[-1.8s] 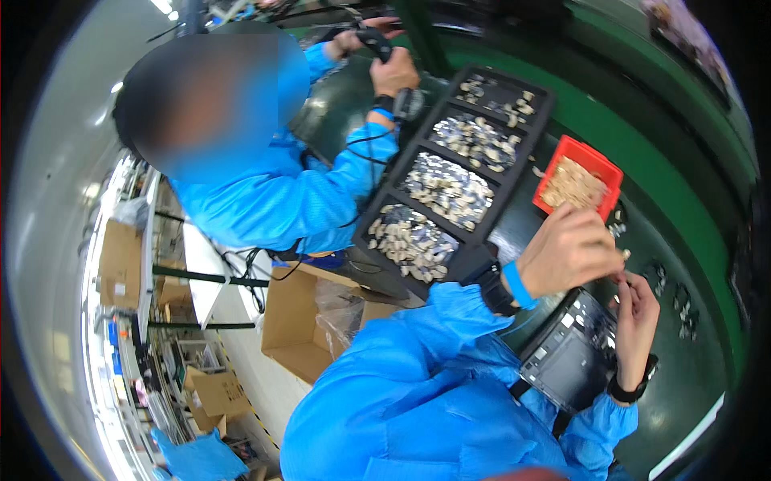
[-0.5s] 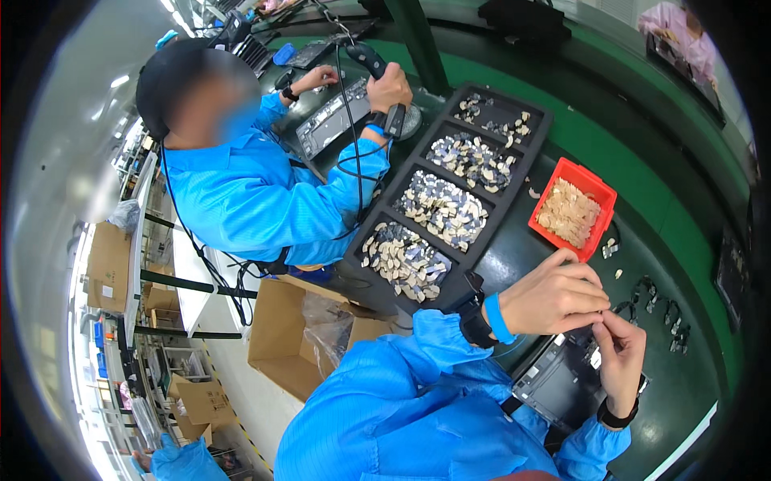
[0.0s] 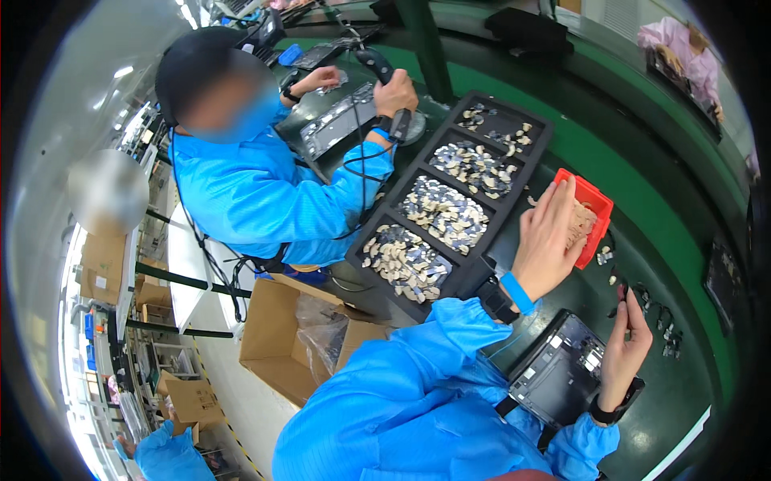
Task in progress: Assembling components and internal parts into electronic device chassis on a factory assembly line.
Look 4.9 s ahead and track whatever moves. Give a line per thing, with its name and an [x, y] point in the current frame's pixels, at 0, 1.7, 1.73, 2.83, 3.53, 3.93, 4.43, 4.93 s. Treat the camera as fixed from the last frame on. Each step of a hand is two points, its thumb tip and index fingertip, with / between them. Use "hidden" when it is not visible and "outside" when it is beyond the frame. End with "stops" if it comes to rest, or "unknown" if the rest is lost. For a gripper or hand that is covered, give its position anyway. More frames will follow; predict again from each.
gray tablet chassis: [560, 370] [567, 382] [567, 382] [569, 381] [569, 382] [568, 382] [567, 392] [572, 381]
black flex cable with small board: [622, 296] [603, 389] [603, 390] [604, 388] [602, 388] [601, 389] [602, 394] [607, 402]
left hand: [586, 242]/[586, 208] [586, 375]/[604, 381] [585, 374]/[603, 380] [585, 373]/[604, 378] [585, 372]/[603, 379] [584, 372]/[603, 380] [591, 389]/[599, 383] [595, 380]/[611, 377]
right hand: [622, 306]/[624, 288] [609, 390]/[609, 390] [608, 390]/[608, 390] [610, 389]/[606, 391] [609, 390]/[604, 392] [607, 390]/[603, 392] [608, 395]/[604, 396] [624, 401]/[631, 401]

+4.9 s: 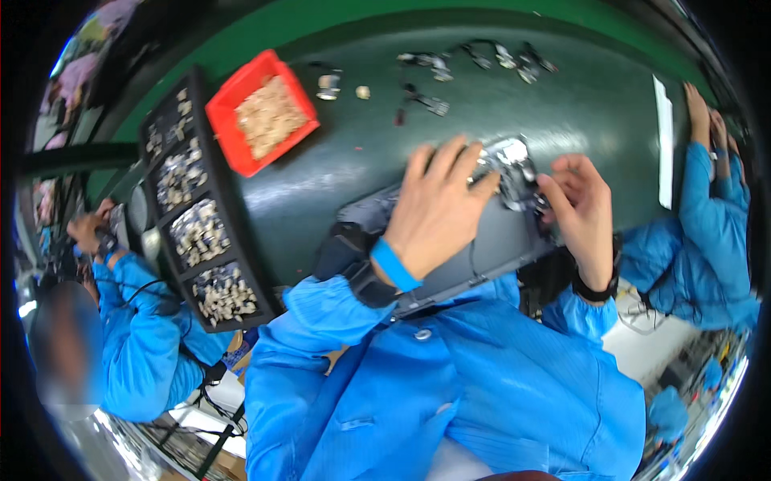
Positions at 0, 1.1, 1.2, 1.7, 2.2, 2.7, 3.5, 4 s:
gray tablet chassis: [448, 225] [459, 222] [459, 221] [458, 222] [447, 213] [458, 207] [422, 26] [200, 15]
black flex cable with small board: [520, 198] [536, 219] [535, 218] [537, 221] [541, 196] [544, 172] hidden hidden
left hand: [477, 196]/[492, 174] [516, 219]/[526, 205] [516, 218]/[525, 204] [520, 221]/[526, 210] [495, 278]/[513, 205] [515, 282]/[533, 217] [334, 257]/[328, 204] [349, 245]/[350, 239]
right hand: [542, 177]/[552, 167] [557, 174]/[551, 171] [555, 176]/[549, 173] [546, 182]/[540, 183] [532, 192]/[536, 183] [556, 186]/[549, 171] [592, 45]/[570, 27] outside

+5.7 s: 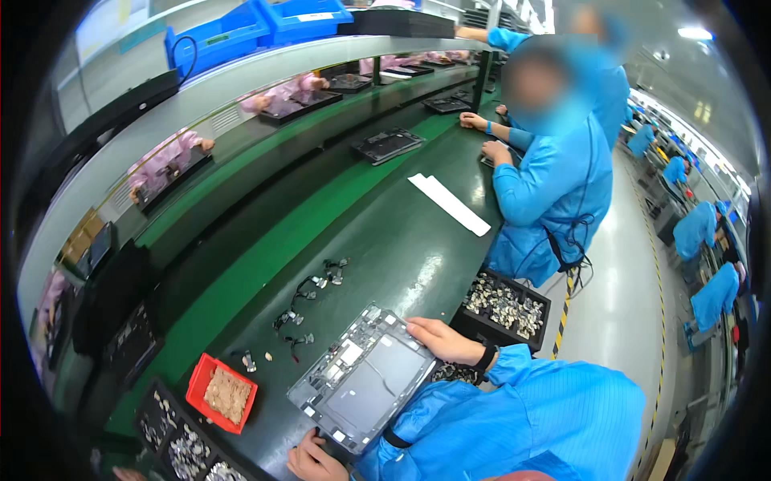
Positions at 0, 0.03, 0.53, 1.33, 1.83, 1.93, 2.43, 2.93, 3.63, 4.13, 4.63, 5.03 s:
gray tablet chassis: [363, 379] [363, 379] [360, 363] [350, 382] stops
black flex cable with small board: hidden hidden hidden hidden [254, 431] [309, 425] [307, 410] [323, 391] [325, 393] [324, 338] [323, 370] [313, 378]
left hand: [309, 442]/[315, 445] [310, 441]/[314, 442] [354, 463]/[334, 453] [181, 474]/[171, 469] [245, 443]/[237, 436] [284, 429]/[280, 422] [310, 408]/[291, 403] [325, 397]/[309, 391] [322, 403]/[314, 399] [274, 381]/[265, 379] [312, 387]/[307, 381] [294, 389]/[287, 393]
right hand: [408, 328]/[399, 326] [405, 331]/[396, 327] [402, 312]/[392, 302] [395, 335]/[387, 321] [351, 359]/[336, 341] [330, 395]/[309, 376] [327, 413]/[306, 405] [342, 392]/[322, 392] [340, 387]/[332, 392] [331, 342]/[314, 331] [333, 359]/[320, 358] [328, 361]/[314, 362]

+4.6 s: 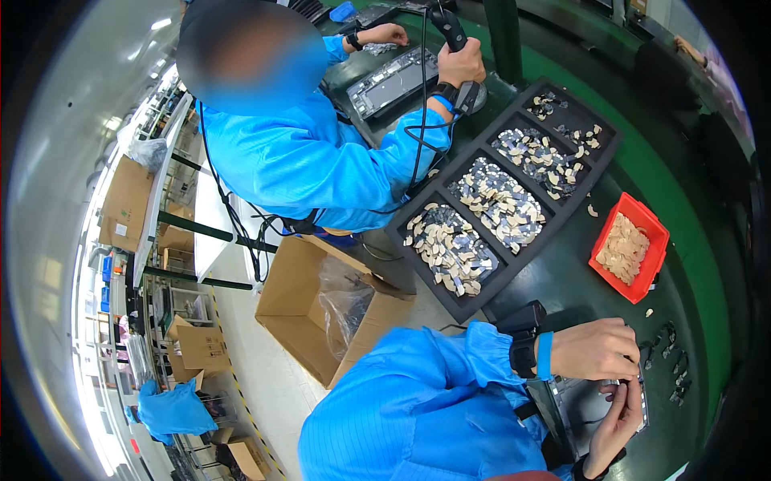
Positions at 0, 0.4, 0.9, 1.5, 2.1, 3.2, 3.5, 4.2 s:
black flex cable with small board: [624, 382] [623, 371] [624, 402] [624, 433] [613, 429] [608, 421] stops
left hand: [621, 380]/[627, 373] [626, 355]/[626, 348] [643, 372]/[643, 363] [599, 386]/[634, 345] [599, 409]/[616, 415] stops
right hand: [625, 387]/[628, 369] [626, 383]/[630, 364] [649, 381]/[663, 358] [619, 443]/[633, 424] [618, 432]/[618, 429] [612, 424]/[607, 425] stops

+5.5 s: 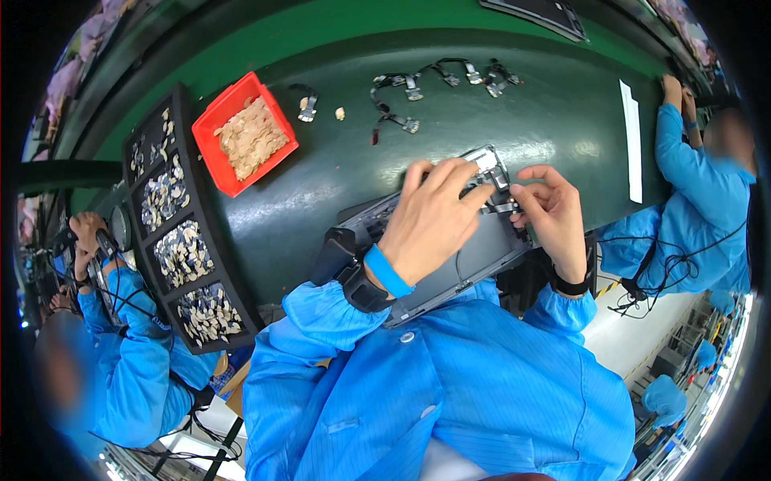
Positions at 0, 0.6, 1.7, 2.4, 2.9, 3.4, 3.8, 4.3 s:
gray tablet chassis: [436, 237] [441, 230] [426, 232] [415, 266] outside outside outside outside
gray tablet chassis: [535, 14] [535, 14] [535, 14] [535, 14] [535, 14] [535, 14] outside outside
black flex cable with small board: [501, 206] [513, 217] [498, 188] [499, 208] hidden hidden hidden hidden
left hand: [476, 211]/[487, 194] [494, 221]/[500, 209] [486, 271]/[499, 216] [488, 304]/[500, 237] [249, 275]/[220, 262] [251, 298]/[229, 288] [314, 247]/[312, 244] [331, 237]/[333, 231]
right hand: [515, 185]/[517, 178] [552, 177]/[537, 176] [515, 195]/[520, 183] [516, 214]/[521, 185] outside outside outside/[519, 4] outside

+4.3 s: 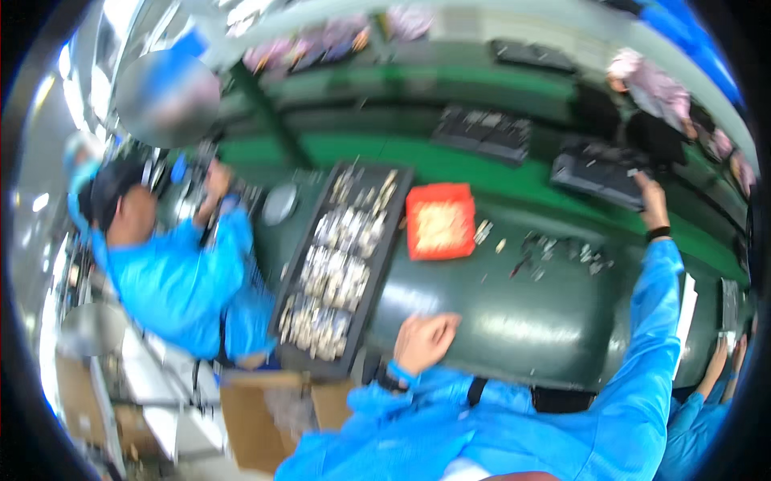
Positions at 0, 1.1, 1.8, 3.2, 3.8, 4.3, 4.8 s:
gray tablet chassis: [600, 172] [525, 349] [517, 341] stops
black flex cable with small board: hidden hidden [532, 257] [545, 266] [554, 267] [540, 267] [542, 271]
left hand: [453, 326]/[457, 323] [352, 185]/[347, 180] [501, 246]/[507, 240] [536, 268]/[539, 258] [486, 231]/[483, 219] [533, 280]/[538, 267] [532, 280]/[538, 266]
right hand: [639, 176]/[633, 179] [579, 367]/[580, 356] [542, 264]/[531, 265] [548, 274]/[543, 261] [559, 266]/[552, 254] [542, 279]/[536, 266] [543, 281]/[539, 270]

